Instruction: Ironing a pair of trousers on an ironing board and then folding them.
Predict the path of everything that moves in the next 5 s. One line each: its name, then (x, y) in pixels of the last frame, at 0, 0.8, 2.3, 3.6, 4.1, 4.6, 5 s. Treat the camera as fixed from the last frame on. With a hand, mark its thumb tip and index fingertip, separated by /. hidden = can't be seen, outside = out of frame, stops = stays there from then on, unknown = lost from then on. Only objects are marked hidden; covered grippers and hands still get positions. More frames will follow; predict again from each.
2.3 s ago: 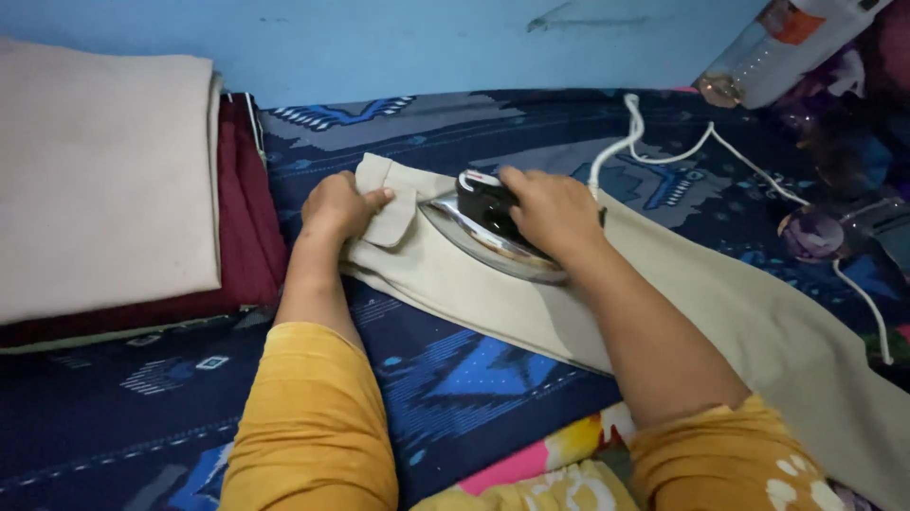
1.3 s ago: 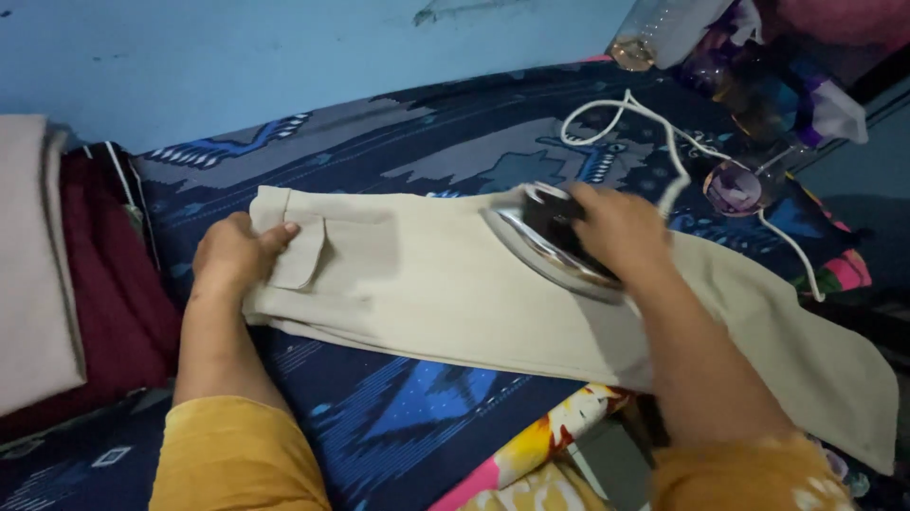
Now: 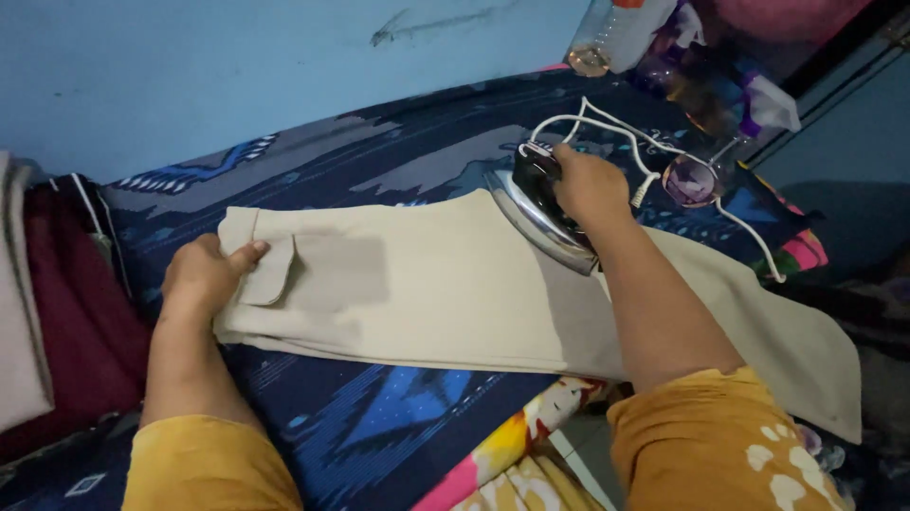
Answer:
black and chrome iron: (543, 210) (591, 249) (566, 314) (446, 329) (519, 359) (524, 296) (364, 251)
left hand: (260, 246)/(224, 262) (259, 249)/(222, 266) (261, 253)/(222, 257) (254, 251)/(219, 253) (250, 251)/(216, 254) (248, 248)/(216, 267) (241, 249)/(213, 248)
right hand: (566, 181)/(564, 163) (615, 226)/(614, 195) (598, 306)/(579, 269) (486, 316)/(456, 285) (562, 351)/(533, 309) (564, 280)/(544, 245) (390, 233)/(375, 208)

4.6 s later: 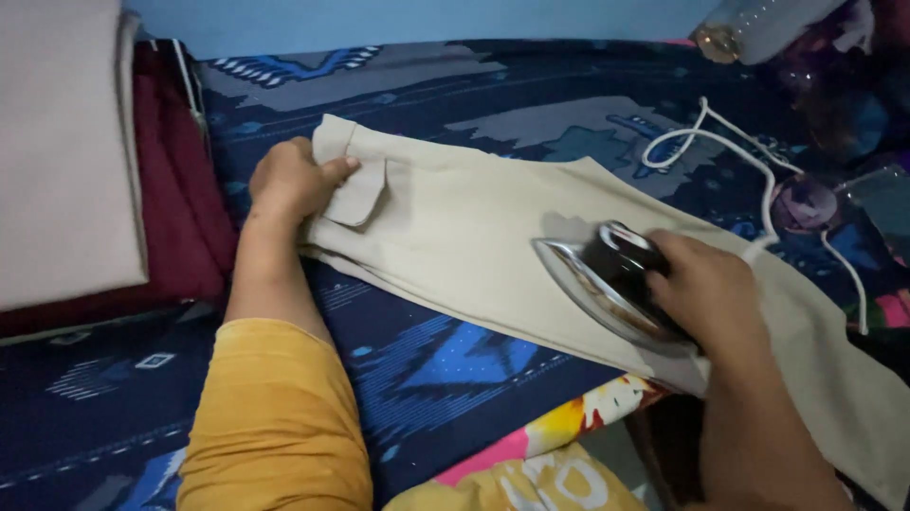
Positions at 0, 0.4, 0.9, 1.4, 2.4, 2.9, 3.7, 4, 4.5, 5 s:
black and chrome iron: (614, 284) (465, 197) (596, 313) (573, 296) (663, 266) (676, 272) (683, 293) (584, 215) (631, 281) (606, 285)
left hand: (353, 165)/(316, 175) (349, 164)/(316, 156) (342, 154)/(313, 152) (331, 132)/(313, 118) (559, 289)/(536, 232) (555, 290)/(533, 232) (445, 349)/(449, 290) (437, 318)/(445, 299) (410, 301)/(423, 285) (406, 288)/(409, 282)
right hand: (664, 279)/(653, 239) (497, 185)/(489, 156) (639, 310)/(625, 268) (614, 292)/(600, 259) (705, 254)/(704, 227) (711, 256)/(708, 227) (722, 280)/(714, 244) (611, 194)/(606, 167) (666, 265)/(654, 225) (643, 272)/(634, 236)

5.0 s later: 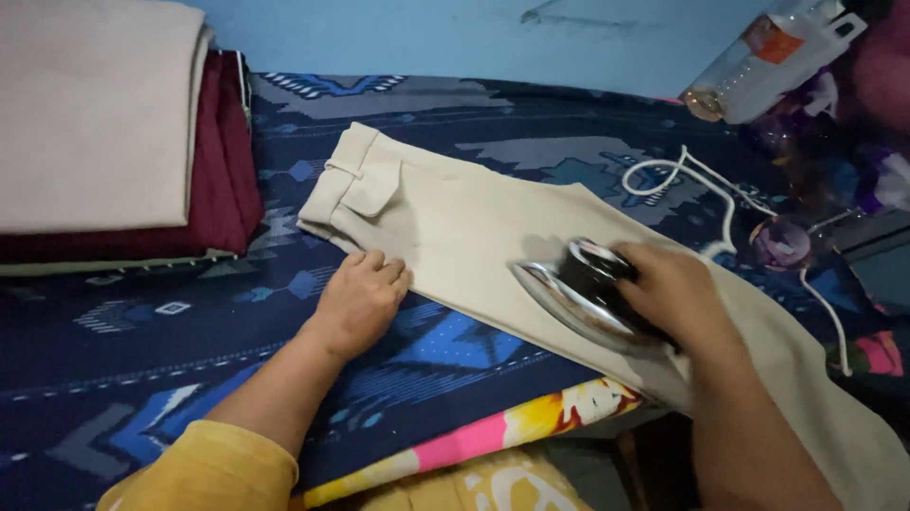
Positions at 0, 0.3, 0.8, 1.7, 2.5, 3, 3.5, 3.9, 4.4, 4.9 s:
black and chrome iron: (590, 295) (486, 221) (601, 335) (451, 252) (603, 301) (486, 219) (677, 326) (652, 236) (674, 300) (619, 228)
left hand: (405, 278)/(409, 274) (392, 278)/(398, 276) (391, 266)/(390, 272) (373, 249)/(370, 213) (433, 308)/(425, 257) (425, 318)/(423, 269) (429, 318)/(426, 266) (422, 314)/(429, 268) stops
right hand: (623, 284)/(616, 251) (512, 201)/(508, 179) (642, 325)/(627, 280) (472, 233)/(454, 204) (644, 290)/(627, 254) (512, 205)/(504, 181) (723, 324)/(713, 281) (680, 222)/(678, 201) (714, 297)/(705, 261) (642, 213)/(645, 186)

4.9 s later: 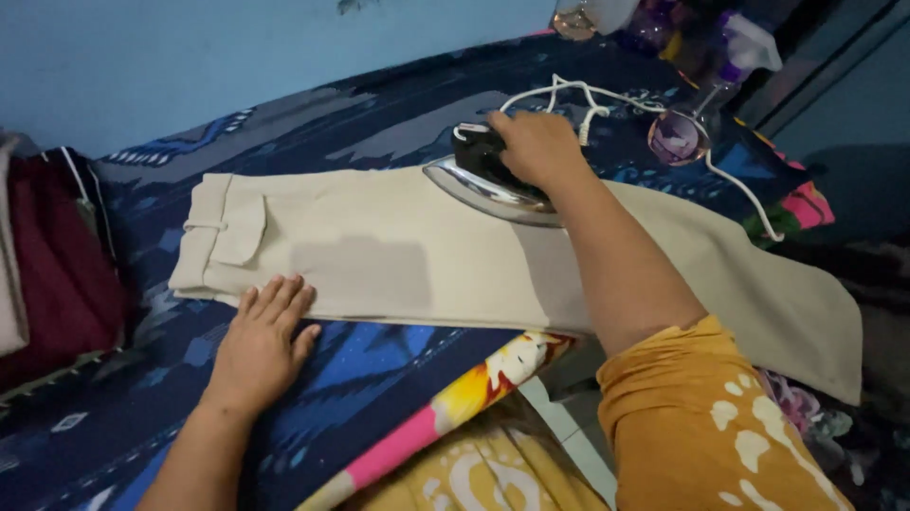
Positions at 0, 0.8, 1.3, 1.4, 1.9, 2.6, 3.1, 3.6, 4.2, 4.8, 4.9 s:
black and chrome iron: (491, 176) (510, 172) stops
purple spray bottle: (702, 111) (702, 111) (702, 111) (702, 111) (702, 111) (702, 111) (702, 111) (716, 217) (588, 353) (536, 353) (542, 353)
beige trousers: (505, 255) (505, 255) (510, 256) (515, 258) (523, 260) (490, 261) (482, 245) stops
left hand: (318, 327)/(311, 286) (295, 315)/(299, 293) (285, 314)/(289, 296) (285, 316)/(289, 298) (285, 314)/(290, 304) (266, 307)/(271, 296) (268, 317)/(271, 300) (266, 304)/(262, 290) (248, 311)/(245, 287) (223, 307)/(219, 285) (224, 307)/(220, 286)
right hand: (508, 153)/(501, 125) (657, 331)/(669, 312) (712, 323)/(677, 304) (724, 319)/(705, 295) (807, 331)/(824, 301) outside (728, 94)/(787, 69) (688, 205)/(681, 231) (562, 362)/(555, 293) (512, 366)/(496, 292) (515, 364)/(504, 290)

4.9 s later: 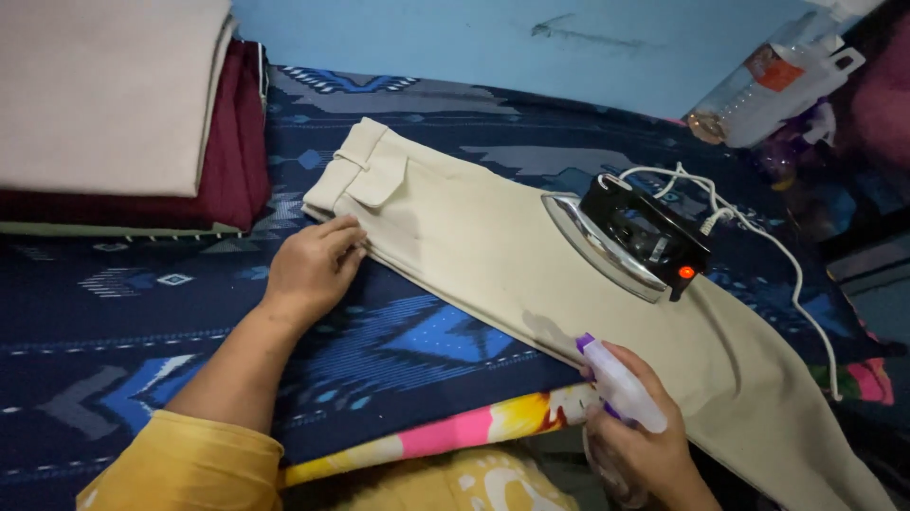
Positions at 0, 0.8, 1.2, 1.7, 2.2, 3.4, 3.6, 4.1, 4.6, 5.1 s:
black and chrome iron: (628, 238) (628, 238) (628, 238) (628, 238) (628, 238) (595, 330) (560, 292) (493, 233) (583, 336) (486, 275)
purple spray bottle: (619, 422) (667, 453) (832, 471) (866, 274) (820, 234) (791, 231) stops
left hand: (354, 253)/(360, 234) (358, 262)/(363, 238) (354, 266)/(356, 247) (342, 258)/(347, 244) (348, 260)/(355, 247) (353, 240)/(350, 212) (354, 241)/(350, 215) (346, 244)/(345, 215) (352, 246)/(349, 212) (353, 246)/(357, 220)
right hand: (593, 420)/(605, 348) (633, 451)/(645, 388) (800, 465)/(819, 406) (896, 255)/outside (838, 210)/(893, 180) (642, 326)/(636, 285) (603, 281)/(609, 257) (525, 213)/(534, 203) (632, 322)/(621, 291) (530, 266)/(532, 245)

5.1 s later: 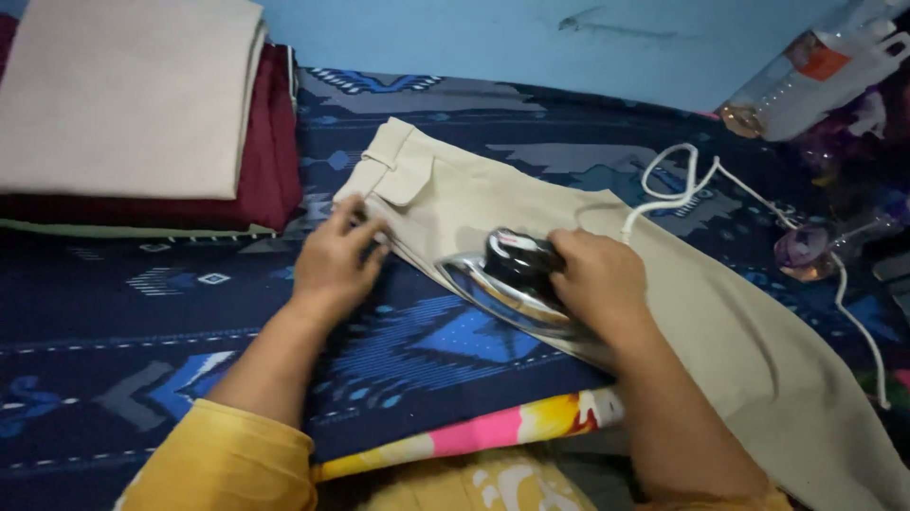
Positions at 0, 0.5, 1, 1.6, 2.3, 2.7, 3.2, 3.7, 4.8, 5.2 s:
black and chrome iron: (515, 284) (526, 231) (574, 280) (507, 192) (521, 211) (553, 264) (570, 271) (638, 288) (654, 276) (659, 274)
left hand: (384, 255)/(389, 230) (423, 289)/(430, 260) (421, 275)/(423, 250) (416, 282)/(406, 227) (411, 283)/(403, 229) (411, 284)/(402, 232) (407, 284)/(402, 232) (407, 290)/(403, 233) (406, 294)/(403, 238) (403, 296)/(401, 241)
right hand: (559, 275)/(561, 254) (566, 211)/(571, 202) (591, 266)/(606, 244) (530, 170)/(541, 158) (541, 189)/(554, 174) (571, 246)/(587, 232) (589, 253)/(600, 237) (672, 277)/(678, 264) (695, 267)/(705, 253) (701, 255)/(703, 246)

